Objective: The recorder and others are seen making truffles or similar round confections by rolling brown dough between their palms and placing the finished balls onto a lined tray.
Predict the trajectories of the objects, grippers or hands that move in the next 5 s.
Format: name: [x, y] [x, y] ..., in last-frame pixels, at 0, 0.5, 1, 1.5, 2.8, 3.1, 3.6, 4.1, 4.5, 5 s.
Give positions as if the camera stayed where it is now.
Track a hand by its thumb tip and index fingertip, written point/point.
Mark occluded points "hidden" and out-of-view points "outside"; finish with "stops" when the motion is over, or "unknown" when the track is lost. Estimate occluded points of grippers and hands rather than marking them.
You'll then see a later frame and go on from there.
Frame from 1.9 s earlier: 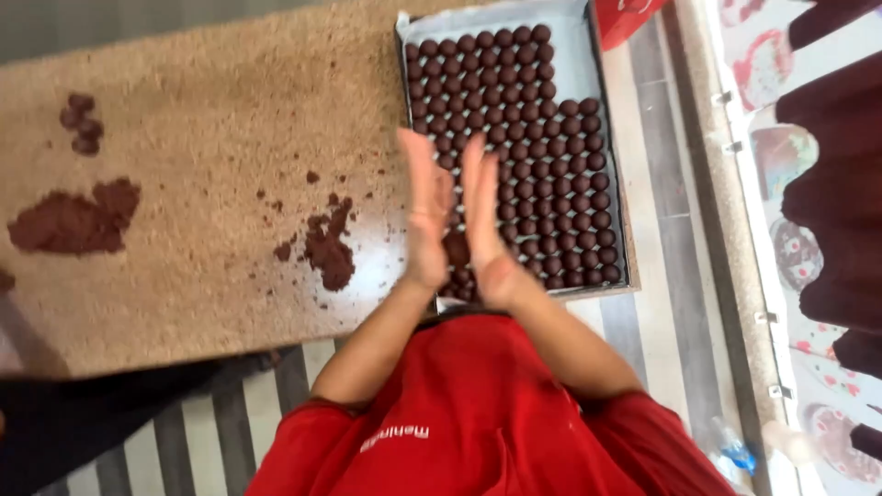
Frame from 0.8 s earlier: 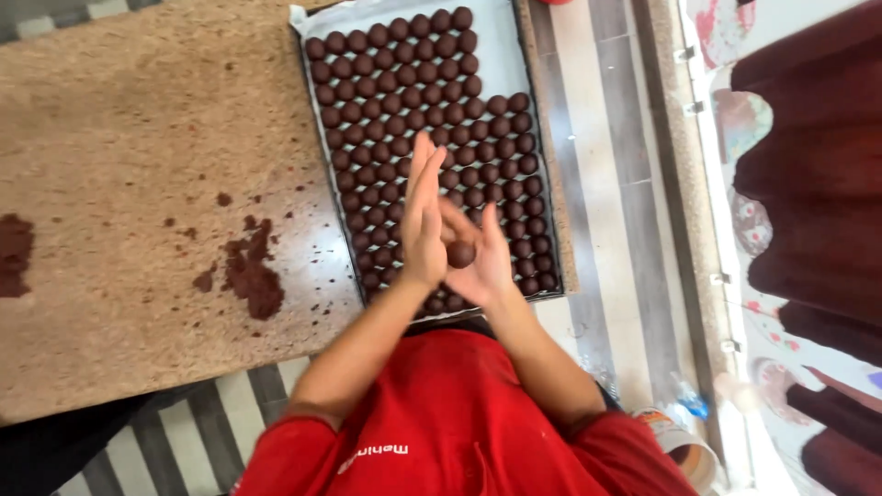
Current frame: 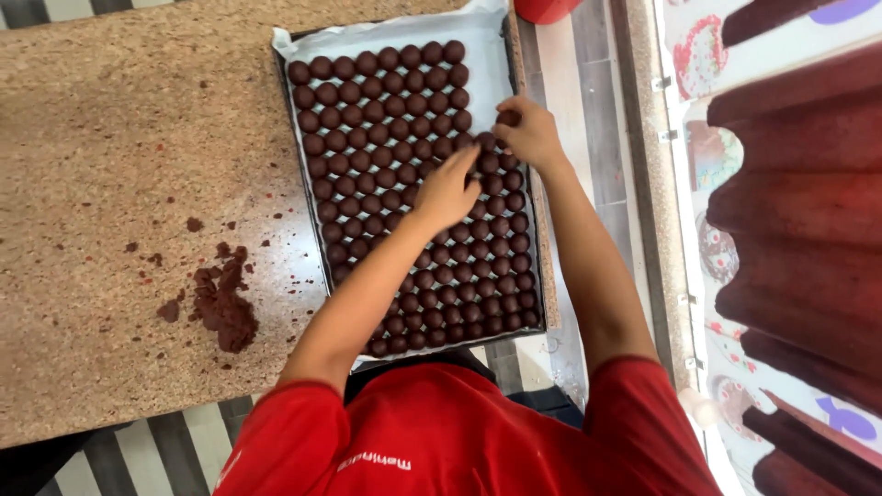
brown dough ball: [507, 120] [489, 113] [475, 127] stops
brown dough ball: hidden hidden hidden hidden [159, 339] [130, 351] hidden hidden hidden hidden
small pile of crumbly brown dough: [225, 304] [225, 304] [227, 293] [234, 297] [205, 339] stops
left hand: [476, 182]/[475, 145] [259, 315]/[258, 299] [252, 335]/[227, 311] [248, 343]/[228, 312] [115, 330]/[153, 324] [77, 335]/[104, 324] outside/[3, 364] [3, 444]/[65, 336] outside/[80, 374] [61, 433]/[117, 325]
right hand: [497, 129]/[500, 111] [496, 99]/[497, 94] [257, 271]/[209, 246] [252, 276]/[223, 273] [173, 342]/[169, 332] [142, 357]/[129, 345] outside outside/[20, 427] [88, 481]/[89, 360] outside/[113, 352]

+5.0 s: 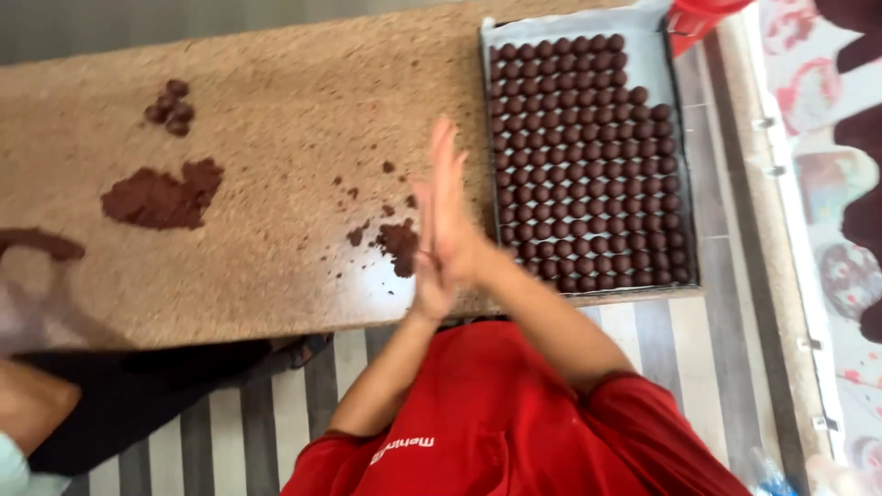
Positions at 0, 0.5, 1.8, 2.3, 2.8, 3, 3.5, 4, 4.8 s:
brown dough ball: hidden [433, 270] [435, 264] [448, 261] [442, 252] [457, 238] [596, 132] [660, 83] [659, 94]
left hand: [351, 242]/[385, 183] [400, 248]/[399, 171] [390, 270]/[359, 176] [428, 274]/[413, 192] [381, 244]/[355, 158] [404, 244]/[377, 155] [571, 175]/[576, 168] [668, 97]/[660, 70] [412, 217]/[404, 206]
right hand: [443, 253]/[437, 152] [465, 300]/[444, 189] [469, 267]/[455, 155] [491, 241]/[468, 129] [487, 255]/[448, 160] [492, 222]/[473, 123] [735, 207]/[743, 172] [764, 316]/[764, 313] [509, 224]/[501, 202]

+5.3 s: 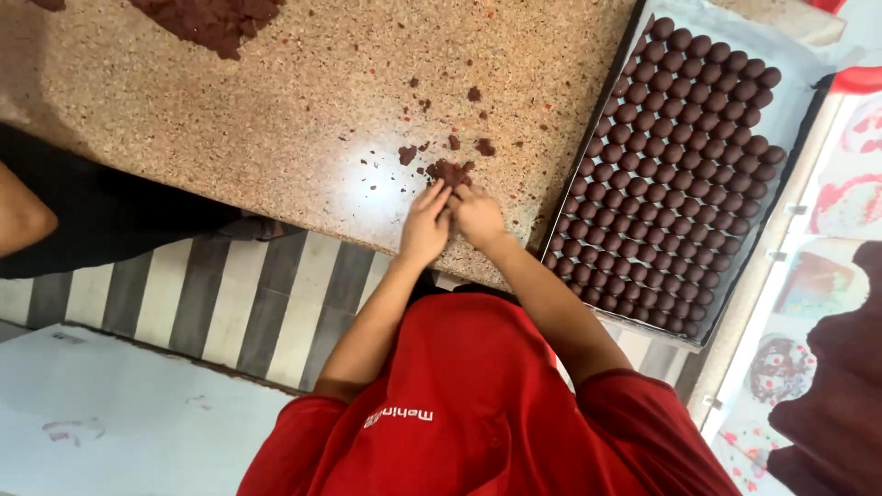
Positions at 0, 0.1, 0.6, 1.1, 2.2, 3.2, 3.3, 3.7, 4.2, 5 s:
brown dough ball: hidden [460, 203] [475, 178] [444, 167] hidden [513, 225] hidden hidden hidden hidden
small pile of crumbly brown dough: [449, 176] [454, 175] [455, 184] [457, 194] stops
left hand: [446, 210]/[447, 186] [448, 210]/[450, 188] [493, 170]/[502, 157] [413, 141]/[447, 154] [444, 182]/[457, 110] [448, 208]/[476, 114] [473, 233]/[492, 152] [537, 209]/[548, 145] [541, 216]/[539, 126] [546, 212]/[550, 133]
right hand: [460, 212]/[453, 198] [462, 201]/[452, 191] [481, 181]/[474, 177] [469, 180]/[467, 170] [470, 215]/[500, 110] [516, 270]/[556, 157] [502, 273]/[544, 154] [588, 240]/[645, 121] [608, 194]/[658, 88] [626, 246]/[677, 110]

